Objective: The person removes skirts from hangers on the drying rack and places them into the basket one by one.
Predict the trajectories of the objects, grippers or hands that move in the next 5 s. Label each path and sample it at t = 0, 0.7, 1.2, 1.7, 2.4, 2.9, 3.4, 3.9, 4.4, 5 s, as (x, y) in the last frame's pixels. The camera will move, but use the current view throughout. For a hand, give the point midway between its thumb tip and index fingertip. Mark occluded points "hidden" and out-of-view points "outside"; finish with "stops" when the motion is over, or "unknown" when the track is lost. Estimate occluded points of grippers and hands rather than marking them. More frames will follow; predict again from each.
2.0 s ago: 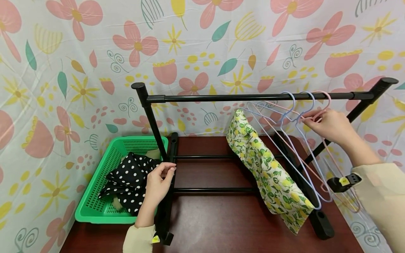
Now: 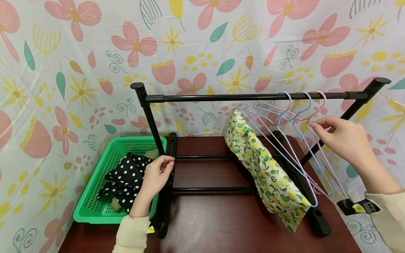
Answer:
lavender hanger: (281, 138) (281, 138) (281, 138) (280, 139) (280, 138) (280, 137) (278, 131) (275, 129) stops
lemon-print skirt: (265, 171) (265, 171) (265, 171) (265, 171) (265, 171) (265, 170) (263, 165) (262, 165) (260, 163) (259, 160)
left hand: (180, 161) (186, 158) (195, 157) (198, 160) (199, 162) (201, 164) (204, 165) (206, 167) (212, 166) (224, 166)
right hand: (320, 125) (294, 122) (283, 125) (284, 127) (285, 128) (285, 127) (276, 118) (274, 116) (272, 118) (272, 114)

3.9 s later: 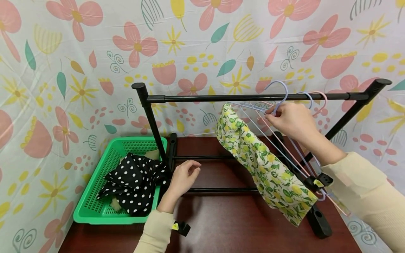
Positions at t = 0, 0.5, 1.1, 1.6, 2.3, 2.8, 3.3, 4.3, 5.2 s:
lavender hanger: (276, 130) (274, 129) (273, 129) (266, 128) (259, 127) (259, 128) (259, 130) stops
lemon-print skirt: (263, 165) (261, 163) (260, 161) (254, 158) (248, 157) (248, 161) (241, 160) (232, 155) (227, 150)
left hand: (207, 167) (213, 166) (225, 166) (228, 162) (230, 160) (234, 162) (223, 160) (212, 147) (205, 136)
right hand: (275, 117) (273, 118) (274, 115) (266, 114) (258, 114) (259, 114) (261, 117) (269, 122) (270, 122)

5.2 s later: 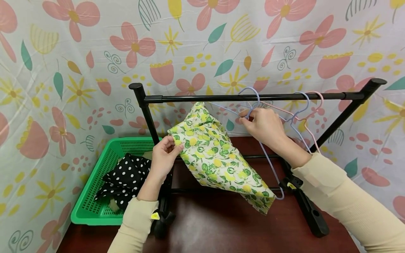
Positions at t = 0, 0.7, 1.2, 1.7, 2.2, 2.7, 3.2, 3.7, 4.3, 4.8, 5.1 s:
lavender hanger: (245, 134) (248, 133) (250, 134) (251, 134) (251, 134) (251, 136) (254, 136) (256, 136) (265, 136) (270, 137) (270, 137)
lemon-print skirt: (213, 155) (211, 152) (209, 151) (209, 151) (208, 152) (207, 153) (195, 148) (172, 145) (136, 154) (110, 158) (102, 159)
left hand: (189, 144) (178, 142) (172, 140) (169, 141) (164, 135) (165, 132) (152, 127) (135, 122) (96, 121) (59, 123) (48, 124)
right hand: (254, 123) (255, 123) (257, 124) (258, 124) (259, 125) (258, 127) (258, 126) (256, 124) (270, 125) (276, 124) (276, 125)

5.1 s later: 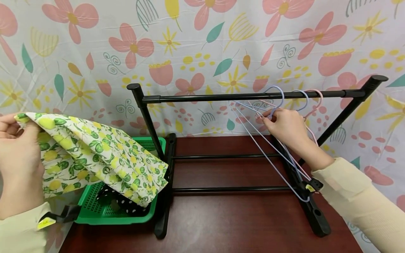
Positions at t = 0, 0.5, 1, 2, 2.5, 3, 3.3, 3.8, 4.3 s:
lemon-print skirt: (96, 155) (93, 160) (104, 165) (119, 170) (128, 173) (131, 172) stops
left hand: (39, 114) (53, 123) (75, 126) (109, 144) (128, 153) (143, 165) (146, 166) (147, 169) (145, 171)

